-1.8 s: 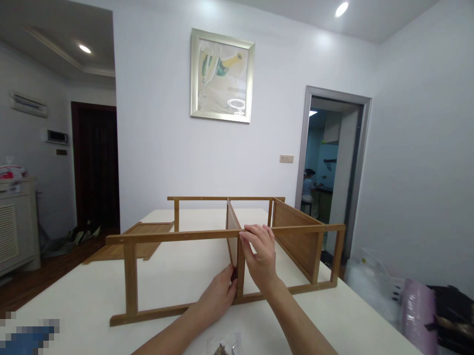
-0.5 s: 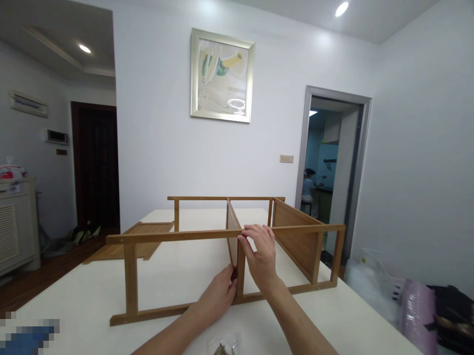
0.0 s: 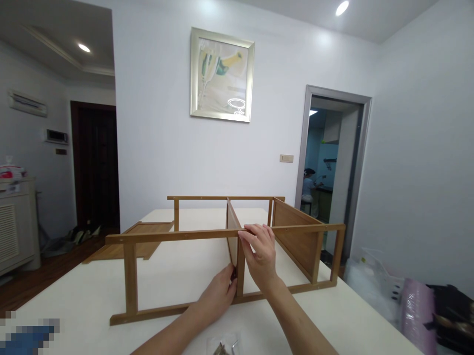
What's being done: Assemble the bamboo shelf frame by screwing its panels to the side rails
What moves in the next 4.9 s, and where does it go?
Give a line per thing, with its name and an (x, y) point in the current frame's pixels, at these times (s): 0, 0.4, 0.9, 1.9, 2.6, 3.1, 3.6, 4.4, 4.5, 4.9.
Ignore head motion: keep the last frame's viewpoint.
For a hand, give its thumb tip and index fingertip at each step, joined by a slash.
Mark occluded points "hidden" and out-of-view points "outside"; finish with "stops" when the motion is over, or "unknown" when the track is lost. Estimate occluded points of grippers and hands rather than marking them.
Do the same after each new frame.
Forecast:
right hand: (247, 236)/(239, 235) (243, 234)/(242, 235) (247, 236)/(239, 234) (247, 236)/(239, 234) (244, 235)/(242, 235) (244, 234)/(242, 235) (245, 235)/(239, 232) (243, 235)/(238, 235) (242, 233)/(239, 237) (236, 236)/(246, 239)

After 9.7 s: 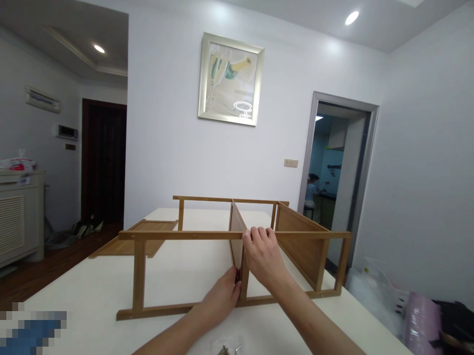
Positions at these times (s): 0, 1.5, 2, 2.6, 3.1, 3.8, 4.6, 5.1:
right hand: (254, 243)/(245, 235) (245, 238)/(250, 241) (251, 241)/(245, 235) (252, 243)/(245, 235) (252, 241)/(245, 240) (244, 235)/(249, 242) (251, 236)/(248, 240) (256, 281)/(259, 288)

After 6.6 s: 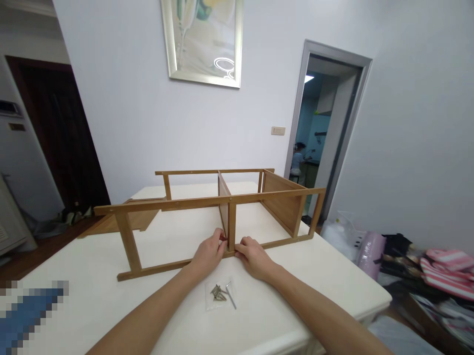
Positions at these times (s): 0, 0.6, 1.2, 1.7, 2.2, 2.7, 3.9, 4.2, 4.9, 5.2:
bamboo shelf frame: (229, 219) (230, 215) (229, 213) (228, 208) (228, 204) (229, 203) (228, 198) (228, 198) stops
left hand: (224, 241)/(227, 238) (224, 253)/(230, 244) (225, 250)/(223, 250) (225, 244)/(225, 239) (238, 241)/(237, 257) (221, 224)/(226, 225) (223, 222)/(228, 220) (222, 222)/(227, 220) (218, 222)/(224, 219) (219, 222)/(223, 219)
right hand: (238, 252)/(236, 254) (241, 249)/(236, 249) (239, 250)/(235, 243) (243, 240)/(239, 238) (244, 236)/(240, 233) (244, 233)/(241, 228) (246, 231)/(245, 223) (245, 234)/(243, 226) (227, 289)/(219, 287) (226, 294)/(221, 291)

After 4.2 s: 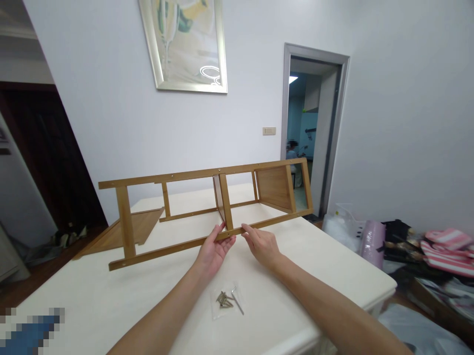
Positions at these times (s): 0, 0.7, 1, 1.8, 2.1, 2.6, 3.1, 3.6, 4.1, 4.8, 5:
small metal screw: hidden hidden hidden (220, 295) (224, 265) (229, 234) (230, 233) (225, 236) stops
left hand: (221, 225)/(226, 223) (217, 225)/(223, 223) (218, 226)/(222, 223) (217, 226)/(221, 230) stops
right hand: (245, 235)/(243, 227) (231, 294)/(223, 293) (231, 299)/(226, 296) (225, 297)/(220, 293) (230, 264)/(222, 266) (234, 236)/(228, 234) (235, 235)/(233, 233) (230, 238)/(225, 238) stops

